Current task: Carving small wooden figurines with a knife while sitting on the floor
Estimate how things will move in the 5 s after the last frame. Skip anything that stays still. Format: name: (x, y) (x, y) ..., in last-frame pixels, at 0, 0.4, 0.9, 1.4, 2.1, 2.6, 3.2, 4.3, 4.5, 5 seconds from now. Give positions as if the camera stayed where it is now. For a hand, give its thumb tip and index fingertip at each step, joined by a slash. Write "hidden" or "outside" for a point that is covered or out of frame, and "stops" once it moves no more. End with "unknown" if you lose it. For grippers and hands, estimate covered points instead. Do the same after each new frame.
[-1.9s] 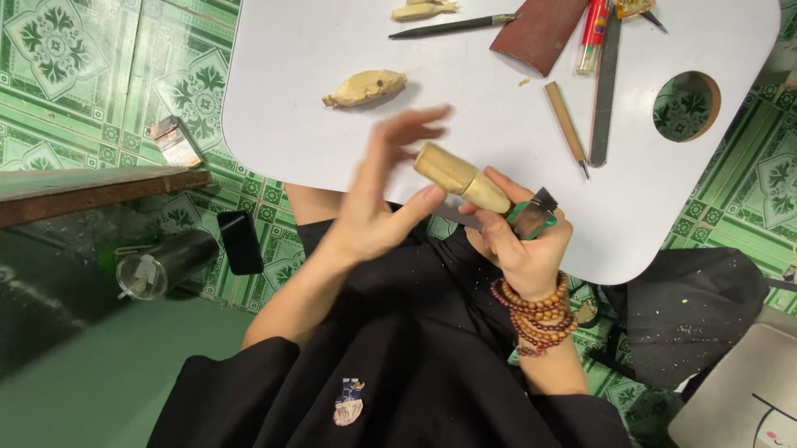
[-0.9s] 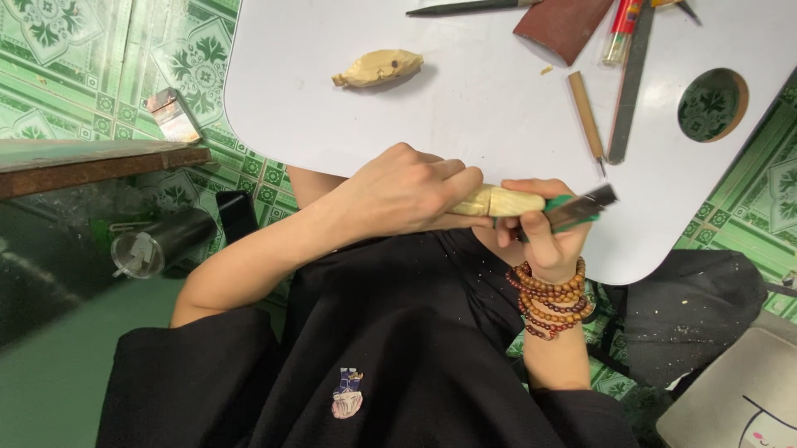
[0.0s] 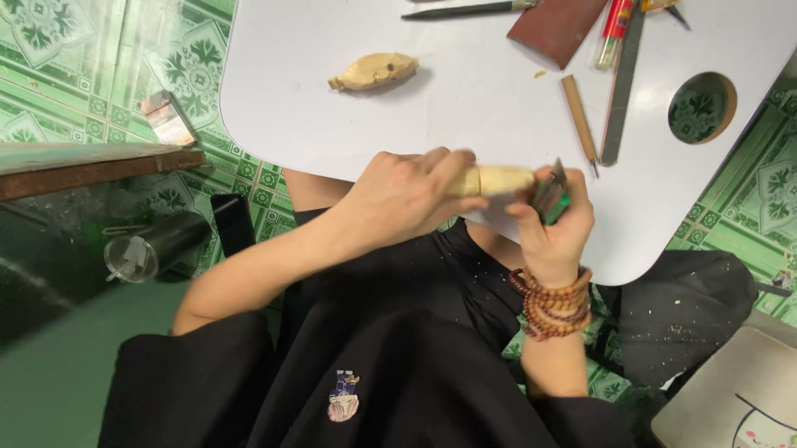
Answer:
long pale wood piece with a cut groove: (483, 182) (478, 154) (477, 158) (466, 172) (470, 168) (457, 183) (477, 177) (479, 169) (478, 160) (475, 162)
green-handled utility knife: (550, 199) (502, 216) (504, 214) (496, 216) (499, 212) (505, 237) (519, 227) (509, 210) stops
left hand: (478, 206)/(469, 165) (461, 176)/(479, 131) (459, 178)/(475, 138) (464, 207)/(463, 158) (486, 201)/(473, 156) (477, 231)/(476, 187) (498, 218)/(476, 167) (495, 211)/(448, 176) (495, 203)/(450, 170) (491, 193)/(455, 169)
right hand: (509, 203)/(535, 183) (488, 204)/(492, 215) (491, 202)/(500, 217) (486, 208)/(498, 222) (488, 206)/(498, 215) (482, 247)/(524, 211) (504, 231)/(512, 189) (495, 215)/(515, 204) (497, 199)/(518, 203) (494, 198)/(518, 206)

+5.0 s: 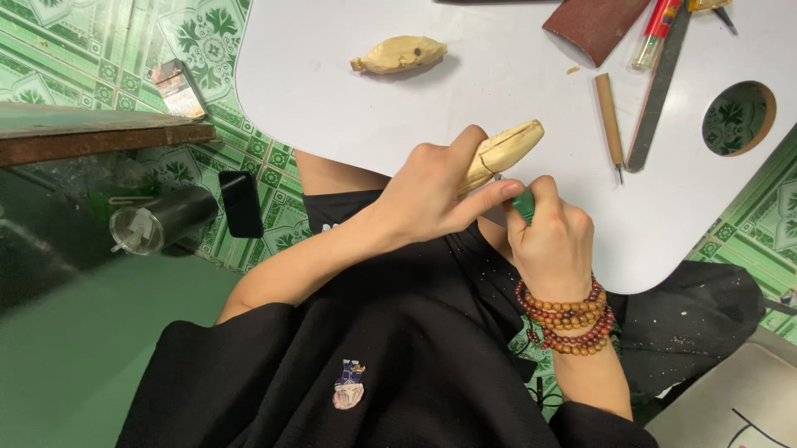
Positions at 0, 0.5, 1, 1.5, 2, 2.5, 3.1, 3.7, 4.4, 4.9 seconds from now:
long pale wood piece with a cut groove: (498, 156) (505, 161) (497, 159) (493, 167) (498, 162) (493, 149) (468, 174) (487, 119) stops
green-handled utility knife: (523, 203) (528, 205) (519, 213) (524, 212) (533, 210) (522, 201) (513, 229) (513, 157) stops
left hand: (512, 189)/(475, 161) (522, 203)/(483, 164) (509, 220)/(474, 152) (517, 219)/(485, 182) (519, 207)/(476, 171) (514, 194)/(467, 163) (483, 224)/(486, 167) (480, 142)/(457, 121) (479, 138)/(455, 125) (479, 143)/(460, 122)
right hand: (510, 194)/(534, 204) (520, 190)/(530, 206) (508, 204)/(529, 226) (517, 198)/(522, 217) (528, 197)/(536, 215) (515, 191)/(533, 212) (481, 243)/(533, 201) (506, 162)/(526, 167) (499, 167)/(527, 183) (499, 170)/(527, 175)

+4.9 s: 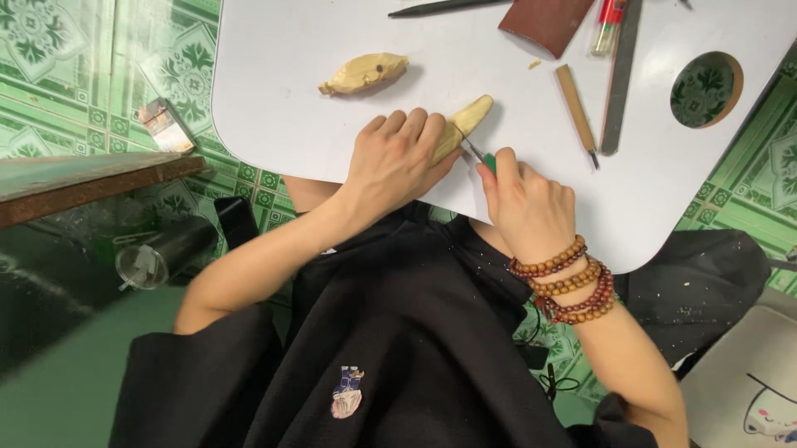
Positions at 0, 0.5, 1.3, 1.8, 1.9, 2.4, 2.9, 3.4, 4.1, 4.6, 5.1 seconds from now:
long pale wood piece with a cut groove: (460, 127) (471, 173) (466, 174) (470, 177) (468, 176) (463, 167) (471, 136) (471, 113) (464, 98) stops
green-handled utility knife: (487, 162) (507, 214) (507, 214) (506, 211) (509, 213) (501, 214) (509, 187) (510, 161) (493, 138) (488, 141) (479, 133)
left hand: (454, 148)/(432, 130) (472, 207)/(475, 195) (469, 216)/(461, 191) (494, 228)/(471, 180) (491, 217)/(469, 180) (484, 204)/(462, 172) (492, 181)/(458, 131) (492, 151)/(454, 126) (465, 124)/(430, 99) (461, 124)/(428, 109) (456, 115)/(424, 107)
right hand: (477, 170)/(506, 172) (486, 212)/(496, 195) (489, 216)/(502, 192) (490, 208)/(507, 185) (495, 211)/(502, 184) (495, 229)/(511, 185) (507, 181)/(515, 191) (506, 158)/(521, 162) (480, 144)/(512, 148) (479, 148)/(508, 151) (473, 140)/(502, 145)

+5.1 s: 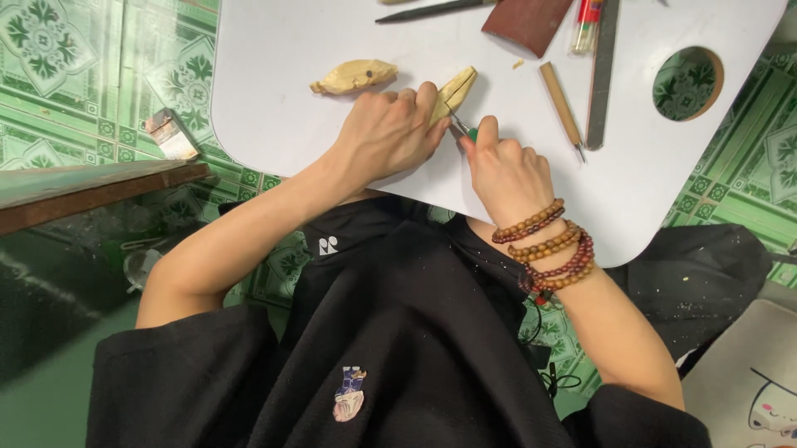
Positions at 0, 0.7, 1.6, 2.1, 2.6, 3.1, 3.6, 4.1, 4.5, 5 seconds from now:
long pale wood piece with a cut groove: (450, 98) (446, 98) (450, 100) (469, 79) (472, 81) hidden hidden hidden (456, 105) (448, 127)
green-handled utility knife: (471, 134) (471, 136) (472, 133) (476, 132) (478, 144) hidden hidden hidden (485, 153) (491, 182)
left hand: (447, 118)/(416, 111) (445, 118)/(406, 115) (470, 142)/(414, 118) (487, 81)/(447, 80) (477, 91)/(450, 90) (507, 84)/(475, 47) (489, 87)/(471, 42) (502, 88)/(476, 36) (471, 124)/(452, 70) (477, 160)/(453, 137)
right hand: (465, 141)/(493, 145) (464, 143)/(491, 146) (473, 146)/(490, 146) (500, 150)/(494, 148) (475, 159)/(492, 154) (470, 161)/(494, 168) (491, 163)/(488, 175) (492, 164)/(487, 169) (482, 165)/(496, 155) (474, 189)/(500, 160)

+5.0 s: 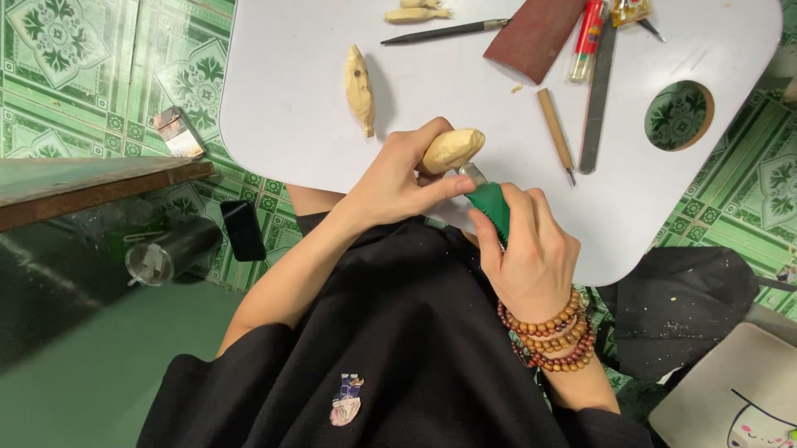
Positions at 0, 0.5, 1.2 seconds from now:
long pale wood piece with a cut groove: (450, 151) (445, 138) (394, 103)
green-handled utility knife: (488, 204) (494, 196) (531, 190)
left hand: (475, 183)/(454, 160) (477, 179)/(440, 181) (450, 139)/(433, 146)
right hand: (471, 210)/(498, 184) (482, 200)/(492, 169) (514, 192)/(517, 172)

